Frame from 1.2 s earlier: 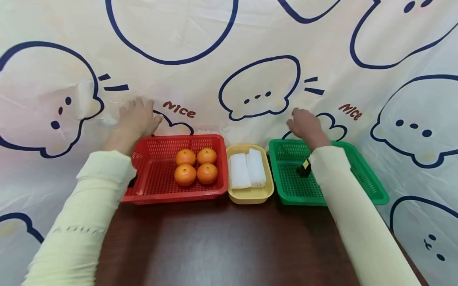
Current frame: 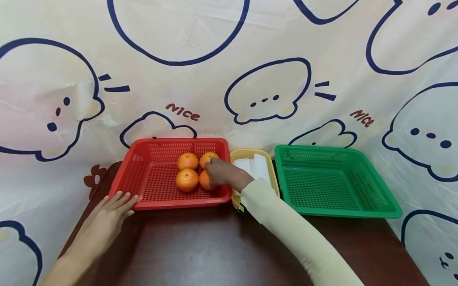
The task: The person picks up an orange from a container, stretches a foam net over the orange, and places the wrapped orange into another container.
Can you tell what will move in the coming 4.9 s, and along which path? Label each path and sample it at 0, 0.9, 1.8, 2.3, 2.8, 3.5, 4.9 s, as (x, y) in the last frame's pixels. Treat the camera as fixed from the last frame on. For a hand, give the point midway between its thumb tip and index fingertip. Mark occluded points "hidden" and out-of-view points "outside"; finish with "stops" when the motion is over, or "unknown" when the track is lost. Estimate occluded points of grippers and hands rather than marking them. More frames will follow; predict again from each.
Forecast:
orange: (206, 180) (205, 180) (210, 163) (224, 165) (235, 173) (247, 198) (247, 230)
left hand: (131, 205) (128, 203) (191, 166) (218, 165) (228, 171) (241, 197) (242, 229)
right hand: (202, 177) (199, 178) (202, 164) (218, 164) (232, 173) (245, 198) (244, 230)

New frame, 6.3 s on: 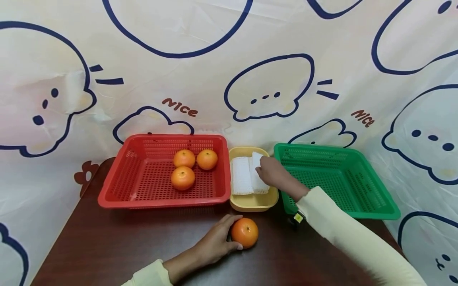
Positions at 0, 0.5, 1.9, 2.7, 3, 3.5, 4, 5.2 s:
white foam net: (259, 172) (259, 173) (256, 166) (255, 165) (255, 165) (247, 170) (249, 175) (251, 190)
left hand: (239, 230) (239, 231) (238, 231) (236, 226) (232, 208) (233, 169) (236, 170) (239, 182)
right hand: (254, 169) (256, 166) (253, 158) (252, 158) (251, 159) (243, 165) (245, 171) (242, 200)

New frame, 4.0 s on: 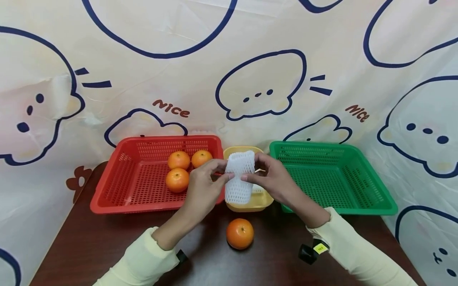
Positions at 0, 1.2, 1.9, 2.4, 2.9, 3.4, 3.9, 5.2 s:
white foam net: (240, 177) (242, 192) (242, 193) (242, 192) (244, 191) (251, 182) (239, 187) (235, 186)
left hand: (229, 171) (233, 183) (234, 185) (232, 184) (233, 184) (222, 180) (227, 192) (211, 179)
right hand: (238, 171) (237, 201) (237, 195) (237, 197) (237, 195) (240, 185) (235, 189) (243, 176)

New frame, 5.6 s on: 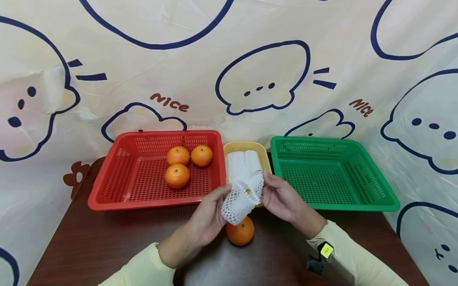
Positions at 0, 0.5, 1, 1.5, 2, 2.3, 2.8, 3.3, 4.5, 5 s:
white foam net: (242, 199) (242, 203) (241, 226) stops
left hand: (229, 187) (224, 187) (223, 211) (220, 215) (220, 216) (219, 217) (221, 216) (221, 216) (225, 220) (228, 215)
right hand: (254, 171) (249, 189) (248, 211) (244, 213) (244, 213) (241, 213) (243, 209) (243, 208) (241, 207) (239, 207)

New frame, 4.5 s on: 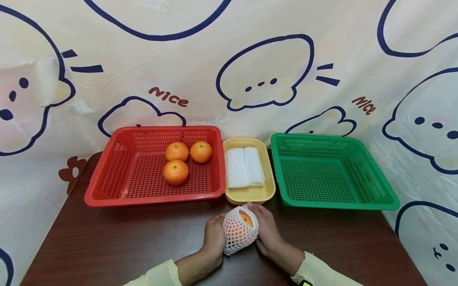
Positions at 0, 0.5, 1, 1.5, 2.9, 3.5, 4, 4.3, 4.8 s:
orange: (241, 226) (241, 223) (240, 219) (239, 214) (247, 204) (251, 201) (286, 162) (296, 150) (296, 154)
white foam net: (240, 229) (241, 226) (240, 223) (238, 219) (247, 207) (251, 204) (286, 164) (295, 151) (294, 154)
right hand: (240, 204) (239, 205) (246, 215) (235, 211) (245, 200) (250, 199) (283, 162) (292, 150) (291, 153)

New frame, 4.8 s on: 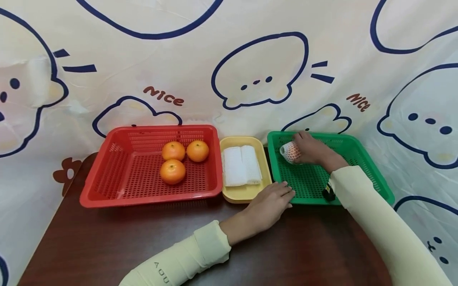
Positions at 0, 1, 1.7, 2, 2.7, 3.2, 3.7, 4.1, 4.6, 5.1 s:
orange: (172, 172) (172, 172) (172, 172) (172, 172) (170, 175) (166, 180) (167, 179) (166, 170) (190, 163) (220, 171)
left hand: (290, 199) (290, 200) (198, 197) (129, 186) (110, 195) (103, 199) (101, 199) (113, 190) (176, 167) (211, 170)
right hand: (288, 151) (285, 156) (259, 142) (203, 151) (162, 175) (157, 179) (158, 180) (157, 170) (184, 161) (214, 169)

